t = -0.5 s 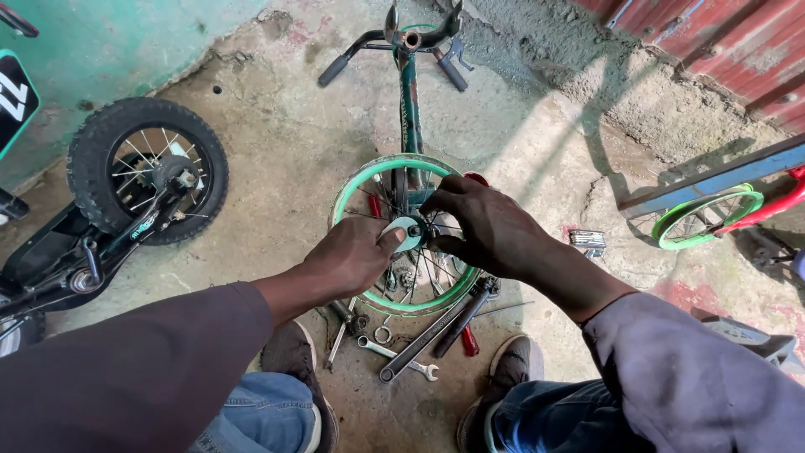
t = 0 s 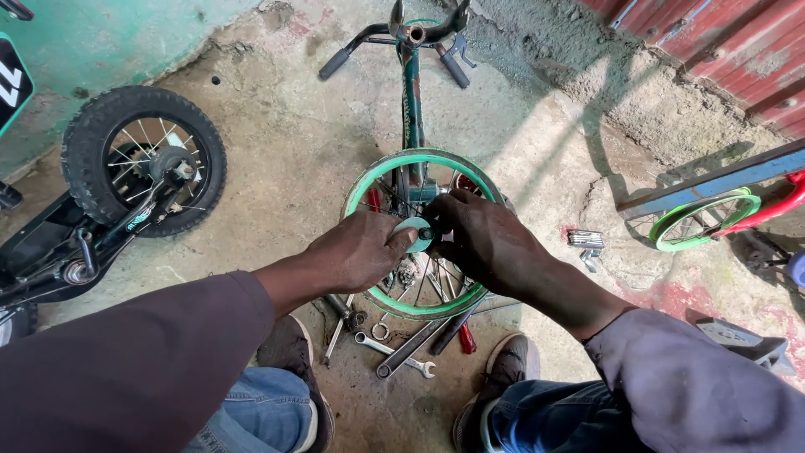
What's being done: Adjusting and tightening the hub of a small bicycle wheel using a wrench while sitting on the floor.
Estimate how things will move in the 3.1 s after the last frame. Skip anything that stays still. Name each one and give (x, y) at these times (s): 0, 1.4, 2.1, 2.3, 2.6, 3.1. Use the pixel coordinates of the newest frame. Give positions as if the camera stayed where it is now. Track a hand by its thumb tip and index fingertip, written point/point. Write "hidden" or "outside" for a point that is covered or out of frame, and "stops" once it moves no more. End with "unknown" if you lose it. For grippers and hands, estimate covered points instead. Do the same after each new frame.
flat teal wrench: (410, 233) (424, 228) stops
left hand: (406, 231)/(394, 258) (414, 229)/(407, 261) (420, 224)/(401, 261) (422, 222)/(396, 254) (420, 217)/(396, 255) (423, 218)/(407, 237)
right hand: (431, 251)/(430, 220) (460, 233)/(446, 214) (463, 229)/(451, 209) (458, 230)/(450, 209) (451, 230)/(446, 208) (449, 239)/(449, 213)

